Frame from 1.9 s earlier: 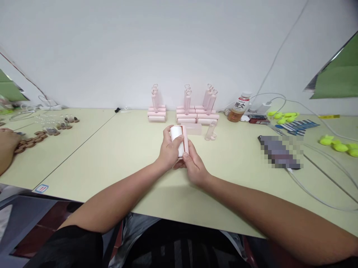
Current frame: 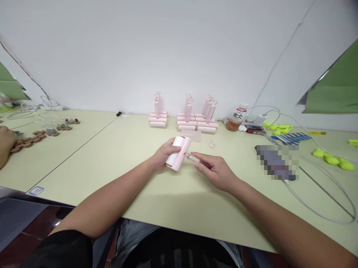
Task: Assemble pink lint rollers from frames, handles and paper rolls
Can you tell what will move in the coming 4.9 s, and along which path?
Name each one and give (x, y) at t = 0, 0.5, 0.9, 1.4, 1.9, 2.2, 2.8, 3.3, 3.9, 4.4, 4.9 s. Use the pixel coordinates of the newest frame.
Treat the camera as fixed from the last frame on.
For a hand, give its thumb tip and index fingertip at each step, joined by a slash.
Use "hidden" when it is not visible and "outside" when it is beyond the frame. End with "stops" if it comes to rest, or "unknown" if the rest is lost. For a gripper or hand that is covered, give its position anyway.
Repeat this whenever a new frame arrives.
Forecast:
pink lint roller head with paper roll: (178, 153) (181, 156) (182, 157) (182, 157) (184, 157) (180, 155) (174, 149) (175, 149) (177, 152) (179, 153) (194, 144)
clear pink roller handle: (194, 158) (198, 163) (199, 165) (198, 164) (198, 162) (200, 162) (195, 150) (195, 151) (198, 155) (200, 155) (213, 146)
pink heart-loop handle cap: (212, 144) (212, 144) (212, 144) (212, 144) (212, 144) (212, 146) (212, 150) (214, 153) (220, 161) (222, 161) (241, 147)
translucent pink roller cover: (192, 136) (192, 136) (192, 136) (192, 136) (192, 136) (192, 136) (192, 136) (192, 136) (192, 136) (192, 136) (185, 135)
left hand: (183, 148)/(184, 141) (185, 154)/(185, 145) (189, 159)/(185, 144) (189, 161)/(186, 145) (191, 159)/(186, 145) (188, 156)/(182, 145) (182, 146)/(177, 138) (183, 147)/(177, 138) (185, 151)/(180, 140) (187, 151)/(182, 142) (183, 137)/(184, 143)
right hand: (196, 163)/(189, 155) (196, 166)/(190, 159) (197, 166)/(191, 162) (196, 167)/(190, 163) (200, 156)/(195, 156) (210, 148)/(207, 140) (207, 151)/(208, 146) (206, 156)/(203, 149) (215, 151)/(211, 153) (218, 154)/(217, 155) (229, 144)/(228, 146)

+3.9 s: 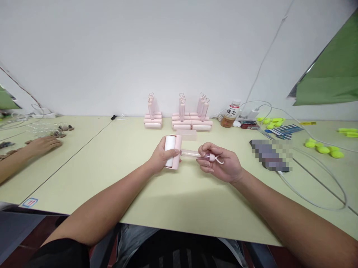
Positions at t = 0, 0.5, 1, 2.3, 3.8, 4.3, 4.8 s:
pink lint roller head with paper roll: (173, 152) (174, 153) (190, 143) (187, 145) (181, 145) stops
clear pink roller handle: (194, 154) (195, 154) (207, 144) (205, 146) (200, 151) (202, 152) (203, 152)
pink heart-loop handle cap: (215, 159) (217, 158) (234, 143) (224, 149) (218, 156) (219, 158) (221, 159)
translucent pink roller cover: (187, 135) (187, 135) (178, 135) (175, 145) stops
left hand: (180, 150)/(175, 140) (183, 151)/(178, 141) (178, 136)/(180, 143) (177, 146)/(177, 140) (178, 142)/(178, 139) stops
right hand: (209, 149)/(206, 151) (212, 152)/(212, 152) (222, 141)/(221, 143) (221, 142)/(218, 146) (197, 156)/(195, 146) (198, 157)/(195, 149) (198, 158)/(196, 149)

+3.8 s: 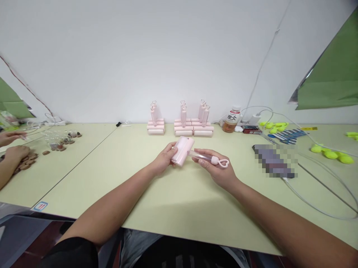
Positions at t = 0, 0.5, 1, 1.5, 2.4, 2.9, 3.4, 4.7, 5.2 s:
pink lint roller head with paper roll: (182, 150) (184, 149) (185, 151) (191, 152) (157, 135) stops
clear pink roller handle: (201, 156) (203, 157) (204, 158) (200, 159) (151, 122) stops
pink heart-loop handle cap: (219, 162) (220, 164) (221, 164) (213, 162) (149, 113) stops
pink lint roller frame with handle: (183, 130) (183, 130) (183, 130) (183, 130) (183, 130) (183, 130) (184, 131) (203, 150) (207, 151)
left hand: (180, 147)/(180, 144) (181, 149)/(181, 141) (181, 149)/(183, 144) (193, 164)/(191, 152) (155, 128)/(153, 126) (170, 126)/(168, 120) (178, 143)/(178, 133) (185, 151)/(178, 131) (180, 148)/(183, 138)
right hand: (199, 161)/(197, 152) (200, 163)/(197, 154) (199, 163)/(197, 155) (194, 163)/(192, 153) (183, 173)/(178, 167) (180, 178)/(176, 175) (182, 177)/(178, 175) (197, 159)/(200, 144) (198, 158)/(204, 143)

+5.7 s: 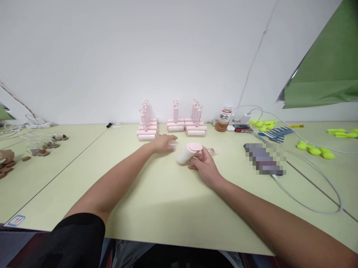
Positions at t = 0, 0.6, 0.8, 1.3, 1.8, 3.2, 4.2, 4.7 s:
pink lint roller head with paper roll: (147, 137) (147, 137) (149, 137) (146, 132) (136, 115) (142, 115) stops
clear pink roller handle: (144, 122) (144, 122) (144, 121) (137, 117) (126, 102) (139, 102) stops
pink heart-loop handle cap: (142, 112) (142, 112) (142, 112) (134, 109) (121, 93) (137, 93) stops
translucent pink roller cover: (172, 145) (165, 144) stops
left hand: (173, 149)/(177, 139) (161, 137)/(162, 131) (149, 128)/(141, 124) (143, 123)/(139, 124) (133, 103)/(130, 108) (141, 114)/(140, 110) (138, 113)/(132, 112) (156, 129)/(139, 123)

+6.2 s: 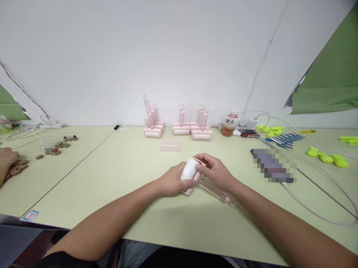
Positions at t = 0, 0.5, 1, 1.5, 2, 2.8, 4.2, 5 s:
pink lint roller frame with handle: (204, 186) (201, 190) (201, 186) (198, 186) (190, 175) (187, 182) stops
white paper roll: (189, 170) (191, 172) (190, 168) (189, 166) (178, 154) (184, 160) (180, 156) (190, 154)
left hand: (195, 183)/(194, 170) (196, 184)/(195, 174) (194, 178)/(195, 173) (192, 174)/(192, 169) (180, 160)/(179, 156) (182, 162)/(171, 155) (178, 157)/(166, 152) (180, 157)/(175, 152)
right hand: (195, 165)/(193, 160) (199, 171)/(198, 166) (199, 169)/(197, 163) (197, 167)/(199, 162) (198, 164)/(200, 163) (196, 164)/(191, 157) (198, 158)/(196, 157) (202, 155)/(202, 157)

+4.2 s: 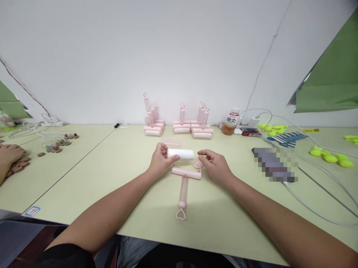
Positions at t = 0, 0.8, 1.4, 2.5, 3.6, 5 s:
white paper roll: (181, 154) (191, 152) (202, 151) (193, 150) (199, 148) (157, 137)
round pink end cap: (167, 153) (176, 155) (180, 155) (172, 158) stops
left hand: (179, 156)/(167, 150) (180, 155)/(175, 150) (172, 156)/(173, 153) (170, 152)/(172, 155) (172, 142)/(172, 139) (159, 135)/(156, 126)
right hand: (199, 157)/(197, 155) (203, 153)/(203, 155) (213, 147)/(213, 151) (202, 152)/(205, 154) (207, 148)/(210, 152) (195, 161)/(193, 161)

